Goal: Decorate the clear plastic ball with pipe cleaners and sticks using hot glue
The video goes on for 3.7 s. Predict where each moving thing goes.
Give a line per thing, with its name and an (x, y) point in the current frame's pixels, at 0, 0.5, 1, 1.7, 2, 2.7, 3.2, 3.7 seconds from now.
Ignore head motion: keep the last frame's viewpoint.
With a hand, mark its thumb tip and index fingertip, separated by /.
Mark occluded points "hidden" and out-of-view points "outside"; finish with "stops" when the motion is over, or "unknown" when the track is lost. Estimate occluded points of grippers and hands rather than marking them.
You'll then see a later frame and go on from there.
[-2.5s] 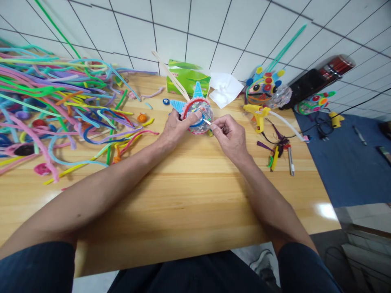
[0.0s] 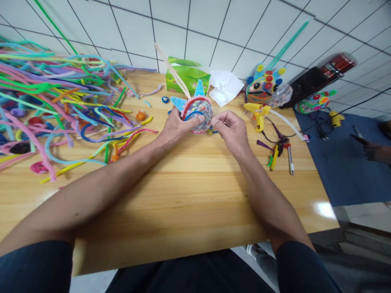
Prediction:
small thin pale stick: (211, 120) (232, 115) hidden hidden hidden hidden hidden hidden
right hand: (208, 117)/(212, 124) (232, 116)/(236, 119) (208, 113)/(213, 109) (205, 112)/(214, 107) (206, 109)/(213, 107) (207, 112)/(212, 107) (207, 115)/(211, 106) (208, 111)/(211, 106)

